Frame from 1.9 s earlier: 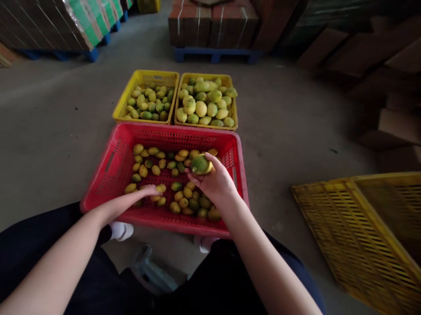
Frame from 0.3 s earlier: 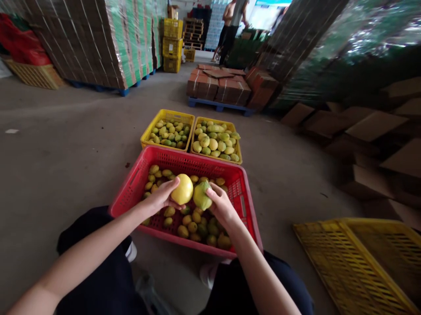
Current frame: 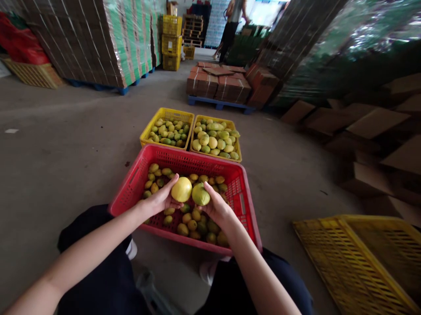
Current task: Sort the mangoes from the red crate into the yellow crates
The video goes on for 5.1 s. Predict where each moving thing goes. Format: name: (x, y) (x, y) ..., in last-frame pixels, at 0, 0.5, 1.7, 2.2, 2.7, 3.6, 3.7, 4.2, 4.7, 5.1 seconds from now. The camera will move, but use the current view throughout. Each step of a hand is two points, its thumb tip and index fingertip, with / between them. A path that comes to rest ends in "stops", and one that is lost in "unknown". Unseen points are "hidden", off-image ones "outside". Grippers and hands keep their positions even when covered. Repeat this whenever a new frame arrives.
green mango with pointed tip: (201, 194) hidden (176, 167) (188, 181) (188, 180) (183, 175) (181, 179) (173, 184) (174, 180) (179, 181)
round yellow mango: (182, 189) (186, 185) (211, 180) (208, 185) (208, 185) (203, 189) (200, 192) (205, 193) (204, 192) (200, 193)
left hand: (180, 174)/(188, 188) (184, 176)/(187, 176) (185, 171)/(177, 160) (196, 189)/(191, 170) (197, 190)/(192, 172) (178, 169)/(184, 169) (179, 168)/(185, 169) (167, 172)/(173, 173) (168, 170)/(175, 172) (174, 172)/(181, 173)
right hand: (200, 181)/(196, 189) (196, 179)/(190, 178) (202, 182)/(216, 171) (204, 187)/(211, 177) (203, 186)/(212, 178) (205, 178)/(202, 177) (207, 174)/(200, 180) (209, 185)/(203, 184) (209, 181)/(205, 182) (203, 180)/(199, 184)

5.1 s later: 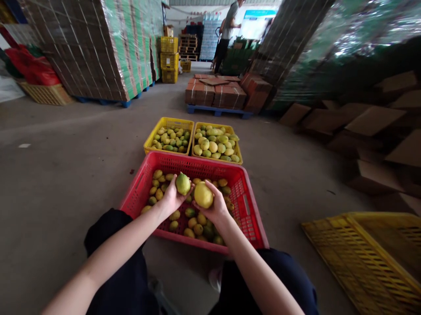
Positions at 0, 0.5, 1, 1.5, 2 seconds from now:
round yellow mango: (203, 194) (208, 189) (209, 187) (213, 182) (215, 182)
left hand: (178, 175)/(184, 176) (179, 176)/(190, 177) (183, 176)/(194, 181) (182, 170)/(188, 173) (192, 192)/(184, 168)
right hand: (205, 182)/(202, 185) (212, 181)/(205, 180) (214, 179)/(205, 182) (210, 180)/(212, 177) (204, 186)/(215, 175)

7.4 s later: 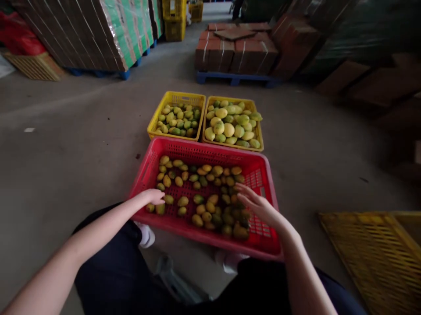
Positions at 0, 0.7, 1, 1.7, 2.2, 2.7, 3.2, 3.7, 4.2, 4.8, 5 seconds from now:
large bumpy yellow-green mango: (241, 231) (241, 231) (241, 231) (229, 192) (233, 200) (237, 196) (232, 188) (237, 190) (235, 192) (234, 190) (230, 198)
small light green mango: (182, 211) (182, 211) (182, 211) (182, 211) (184, 201) (186, 189) (189, 172) (212, 185) (213, 188) (208, 182) (208, 186)
right hand: (235, 200)/(231, 192) (239, 214)/(239, 198) (234, 216)/(234, 198) (232, 192)/(227, 187) (244, 196)/(233, 194) (256, 189)/(244, 187) (226, 197)/(233, 188) (225, 198)/(247, 184) (225, 200)/(242, 187) (221, 199)/(242, 190) (230, 190)/(228, 194)

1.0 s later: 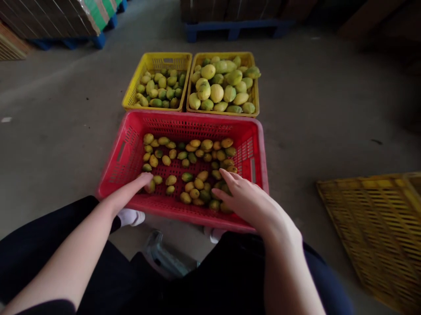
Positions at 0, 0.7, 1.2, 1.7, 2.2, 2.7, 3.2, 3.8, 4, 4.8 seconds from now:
large bumpy yellow-green mango: (226, 207) (206, 162) (209, 171) (212, 166) (205, 157) (209, 158) (207, 162) (208, 159) (204, 169) (192, 168)
small light green mango: (170, 190) (170, 190) (168, 180) (164, 166) (159, 144) (183, 155) (184, 160) (183, 154) (185, 159) (174, 157)
right hand: (212, 189)/(215, 170) (196, 159)/(199, 156) (208, 162)/(201, 163) (223, 151)/(213, 153) (185, 166)/(200, 155) (186, 167)/(210, 145) (186, 170)/(203, 150) (182, 169)/(212, 157) (192, 157)/(195, 163) (180, 162)/(183, 158)

